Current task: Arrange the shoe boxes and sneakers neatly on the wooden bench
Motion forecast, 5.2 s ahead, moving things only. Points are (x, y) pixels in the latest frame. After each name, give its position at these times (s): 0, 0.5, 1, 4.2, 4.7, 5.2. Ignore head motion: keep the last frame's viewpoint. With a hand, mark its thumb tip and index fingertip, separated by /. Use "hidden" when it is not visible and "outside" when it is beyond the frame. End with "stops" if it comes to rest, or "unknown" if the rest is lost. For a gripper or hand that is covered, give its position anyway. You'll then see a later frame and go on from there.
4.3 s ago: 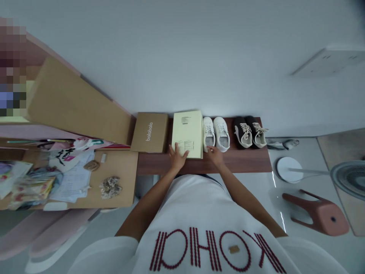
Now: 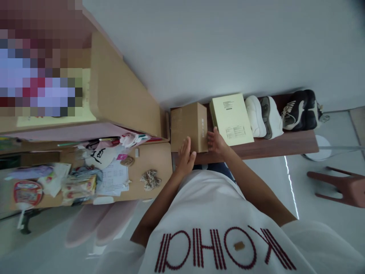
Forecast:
brown balabala shoe box: (189, 128) (191, 126) (195, 122) (192, 119) (194, 119) (186, 116)
left hand: (194, 151)/(188, 138) (180, 138)/(178, 133) (185, 131)/(179, 126) unknown
right hand: (212, 128)/(202, 133) (214, 147)/(221, 131) (216, 154)/(215, 139) (203, 124)/(211, 121) (205, 122)/(206, 124) (202, 124)/(204, 121)

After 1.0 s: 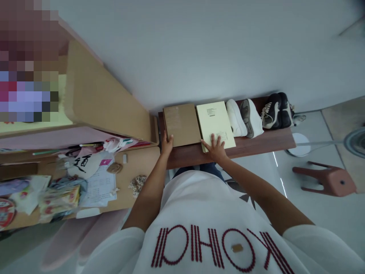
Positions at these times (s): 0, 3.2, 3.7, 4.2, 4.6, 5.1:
brown balabala shoe box: (182, 126) (180, 122) (181, 123) (173, 119) (169, 122) (174, 126)
right hand: (204, 155)/(202, 140) (190, 127)/(198, 124) (191, 124)/(193, 127) (188, 126)/(191, 124) (175, 137)/(181, 125) (179, 137)/(183, 128)

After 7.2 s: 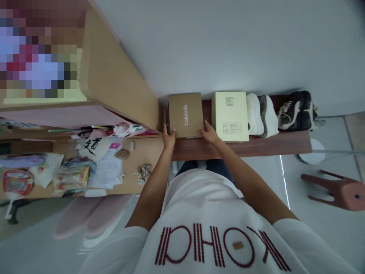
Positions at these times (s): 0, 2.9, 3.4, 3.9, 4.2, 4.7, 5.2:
pale yellow shoe box: (231, 116) (222, 112) (225, 111) (230, 111) (226, 111) (222, 117) (217, 115)
left hand: (176, 128)/(166, 122) (226, 127)/(214, 117) unknown

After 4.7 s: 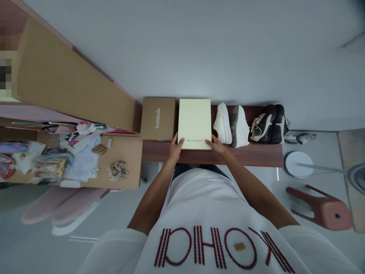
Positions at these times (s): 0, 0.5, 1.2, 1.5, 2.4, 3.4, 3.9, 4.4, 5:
black sneaker with cream laces: (263, 125) (263, 125) (263, 125) (263, 125) (263, 125) (263, 125) (263, 125) (263, 122) (258, 118)
left hand: (184, 138)/(179, 132) (182, 136)/(178, 130) (191, 136)/(184, 129) (215, 139)/(211, 132) (228, 134)/(223, 133) (228, 133)/(224, 134) (231, 132)/(227, 128) (260, 143)/(258, 134) (263, 138)/(262, 136)
right hand: (204, 139)/(204, 133) (201, 137)/(203, 131) (223, 127)/(222, 124) (247, 128)/(242, 127) (240, 138)/(241, 140) (233, 136)/(231, 138) (236, 134)/(234, 134) (273, 138)/(275, 138) (271, 137)/(273, 137)

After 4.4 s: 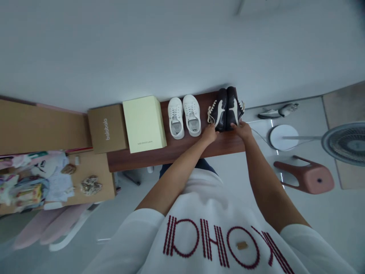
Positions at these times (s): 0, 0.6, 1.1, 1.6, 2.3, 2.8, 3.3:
black sneaker with cream laces: (218, 110) (211, 107) (211, 110) (212, 110) (212, 110) (211, 113) (211, 113)
left hand: (218, 133)/(216, 123) (217, 129)/(218, 125) (217, 126)/(218, 126) (219, 125)/(220, 126) (217, 129)/(217, 123) (164, 173)/(168, 171) unknown
right hand: (231, 125)/(235, 124) (228, 125)/(230, 124) (227, 126)/(225, 125) (228, 123)/(226, 124) (225, 125)/(228, 121) (208, 164)/(207, 164) (202, 146)/(202, 143)

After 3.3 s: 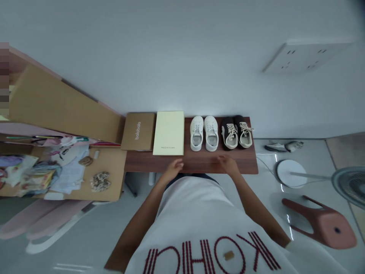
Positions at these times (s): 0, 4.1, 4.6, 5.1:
right hand: (219, 160)/(218, 158) (147, 149)/(152, 146) (143, 147)/(150, 143) (147, 144)/(149, 142)

